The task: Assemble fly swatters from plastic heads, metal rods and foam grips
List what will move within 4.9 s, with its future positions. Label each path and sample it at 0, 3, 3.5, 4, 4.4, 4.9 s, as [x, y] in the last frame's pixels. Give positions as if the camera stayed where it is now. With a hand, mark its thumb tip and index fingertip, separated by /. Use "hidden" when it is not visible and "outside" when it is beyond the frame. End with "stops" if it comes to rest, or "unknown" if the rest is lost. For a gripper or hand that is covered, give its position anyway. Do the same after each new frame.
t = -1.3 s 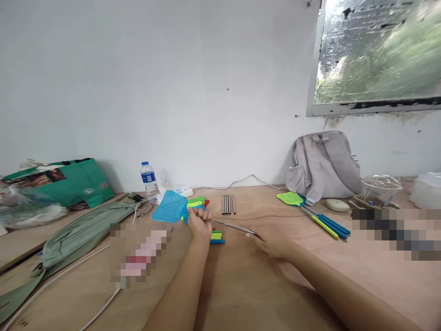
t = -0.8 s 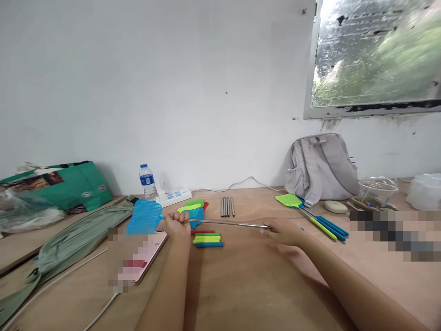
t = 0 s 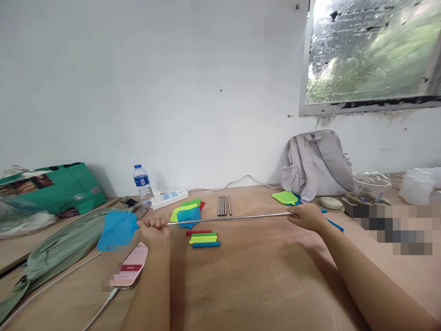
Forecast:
blue fly swatter: [219, 219] [218, 214] [223, 216] [226, 216] [226, 216] [228, 210]
left hand: [138, 220]/[147, 228] [154, 215]/[159, 214] [180, 214]/[182, 211] [185, 218]/[188, 214] [184, 213]/[188, 210] [183, 203]/[181, 200]
right hand: [292, 216]/[297, 220] [282, 218]/[281, 221] [262, 228]/[261, 231] [270, 223]/[270, 227] [272, 229]/[274, 235] [268, 219]/[270, 217]

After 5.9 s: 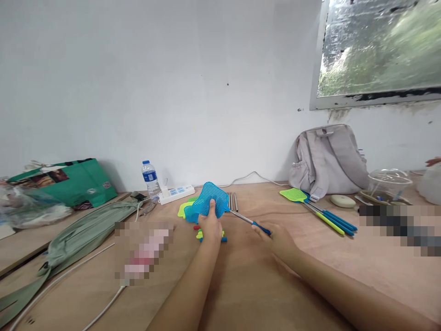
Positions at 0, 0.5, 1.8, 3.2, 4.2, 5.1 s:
blue fly swatter: [238, 215] [239, 216] [300, 212] stops
telescopic metal rod: [236, 201] [236, 201] [236, 201] [259, 206] [263, 222] [259, 225]
blue foam grip: [223, 240] [223, 240] [223, 240] [223, 229] [239, 228] [243, 232]
left hand: [211, 200]/[209, 201] [216, 202]/[213, 205] [205, 218]/[210, 219] [232, 230]/[234, 229] [245, 230]/[247, 227] [251, 234]/[251, 230]
right hand: [255, 227]/[255, 235] [257, 229]/[251, 227] [257, 228]/[251, 225] [249, 208]/[250, 208] [252, 219]/[247, 222] [270, 206]/[275, 216]

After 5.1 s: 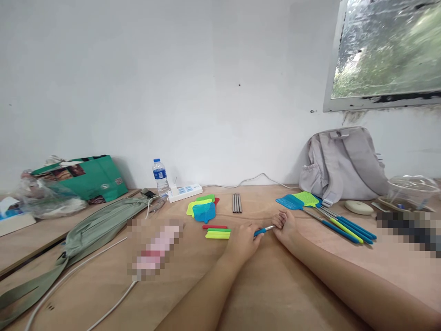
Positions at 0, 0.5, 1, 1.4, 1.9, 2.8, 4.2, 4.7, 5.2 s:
telescopic metal rod: [270, 227] [276, 230] [266, 219] [263, 228] [262, 227] [259, 225] [261, 224] [265, 225] [259, 225]
blue foam grip: [258, 233] [255, 230] [252, 227] [256, 247] [255, 247] [253, 245] [277, 236] [281, 232] [270, 235]
blue plastic swatter head: [204, 212] [204, 212] [204, 212] [205, 212] [208, 210] [207, 196] [228, 205] [234, 209] [231, 203]
left hand: [262, 235]/[262, 232] [268, 242]/[269, 241] [254, 222]/[249, 220] [204, 213]/[198, 215] [209, 220]/[203, 217] [204, 205]/[199, 203] [244, 215]/[240, 213] [251, 218]/[247, 216] [249, 213]/[247, 214]

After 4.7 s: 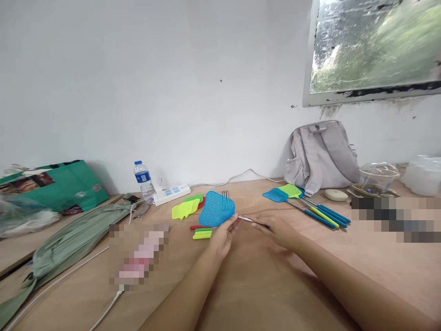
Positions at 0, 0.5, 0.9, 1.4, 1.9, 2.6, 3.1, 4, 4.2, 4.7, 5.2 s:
telescopic metal rod: [251, 221] [245, 222] [242, 224] [238, 219] [227, 212] [228, 215] [230, 210] [216, 215] [218, 211] [226, 204] [230, 205]
blue foam grip: [266, 226] [256, 230] [253, 232] [252, 227] [256, 220] [259, 222] [261, 221] [263, 222] [267, 214] hidden hidden
blue plastic swatter head: [217, 209] [214, 202] [211, 203] [206, 199] [178, 199] [174, 204] [179, 195] [149, 208] [144, 209] [137, 212] [134, 212]
left hand: [237, 216]/[233, 214] [234, 211]/[233, 212] [232, 210]/[233, 213] [225, 206]/[227, 210] [198, 200]/[201, 201] [201, 202]/[205, 195] [201, 201]/[205, 200] [170, 207]/[172, 207] [165, 208]/[168, 206] [159, 209]/[162, 205] [157, 208]/[159, 205]
right hand: [254, 227]/[244, 218] [246, 227]/[237, 216] [243, 228]/[236, 225] [242, 226]/[237, 228] [250, 222]/[244, 217] [253, 222]/[249, 222] [253, 220]/[250, 220] [255, 221]/[249, 220] [260, 214]/[255, 211] [289, 202]/[286, 200] [299, 203]/[297, 201]

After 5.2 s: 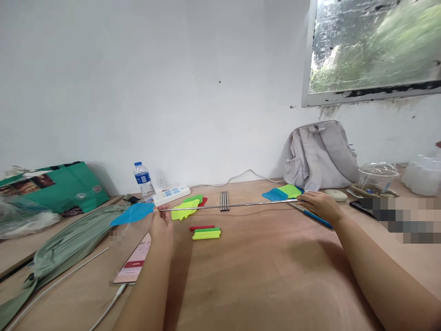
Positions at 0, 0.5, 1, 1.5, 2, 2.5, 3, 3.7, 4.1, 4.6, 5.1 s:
telescopic metal rod: [229, 205] [237, 206] [236, 206] [239, 203] [245, 207] [244, 207] [242, 204] [243, 209] [241, 221] [238, 219] [288, 193]
blue foam grip: hidden hidden hidden [324, 198] [337, 198] [338, 201] [305, 201] [267, 213] [254, 230] [255, 230] [301, 200]
blue plastic swatter head: [133, 213] [132, 214] [128, 212] [133, 211] [141, 217] [134, 219] [161, 209] [200, 202] [206, 197] [208, 200] [268, 181]
right hand: [298, 203]/[296, 201] [312, 204]/[309, 202] [314, 203]/[313, 202] [318, 198]/[321, 200] [331, 197]/[335, 199] [326, 204]/[332, 203] [295, 205]/[299, 204] [262, 220]/[268, 219] [245, 239]/[252, 239] [251, 235]/[249, 234] [296, 202]/[294, 197]

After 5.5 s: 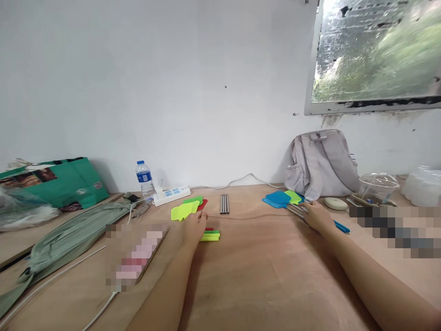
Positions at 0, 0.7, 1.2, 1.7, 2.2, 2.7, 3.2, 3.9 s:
blue foam grip: [306, 211] [315, 221] stops
telescopic metal rod: [227, 204] [227, 204] [230, 205] [238, 204] [255, 199] [258, 200] [251, 207] [242, 210]
lime yellow foam grip: [209, 238] [209, 238] [209, 238] [207, 237] [211, 242] [220, 232] [227, 222] [223, 225]
left hand: [205, 211]/[207, 219] [204, 221]/[211, 224] [202, 224]/[207, 228] [214, 241]/[218, 238] [219, 247]/[222, 246] [247, 241]/[249, 241] [232, 226]/[236, 220] [231, 225]/[235, 220]
right hand: [304, 210]/[299, 206] [230, 215]/[230, 213] [231, 213]/[233, 215] [239, 207]/[240, 208] [248, 198]/[252, 200] [249, 198]/[252, 201] [250, 198]/[250, 205] [238, 206]/[238, 211]

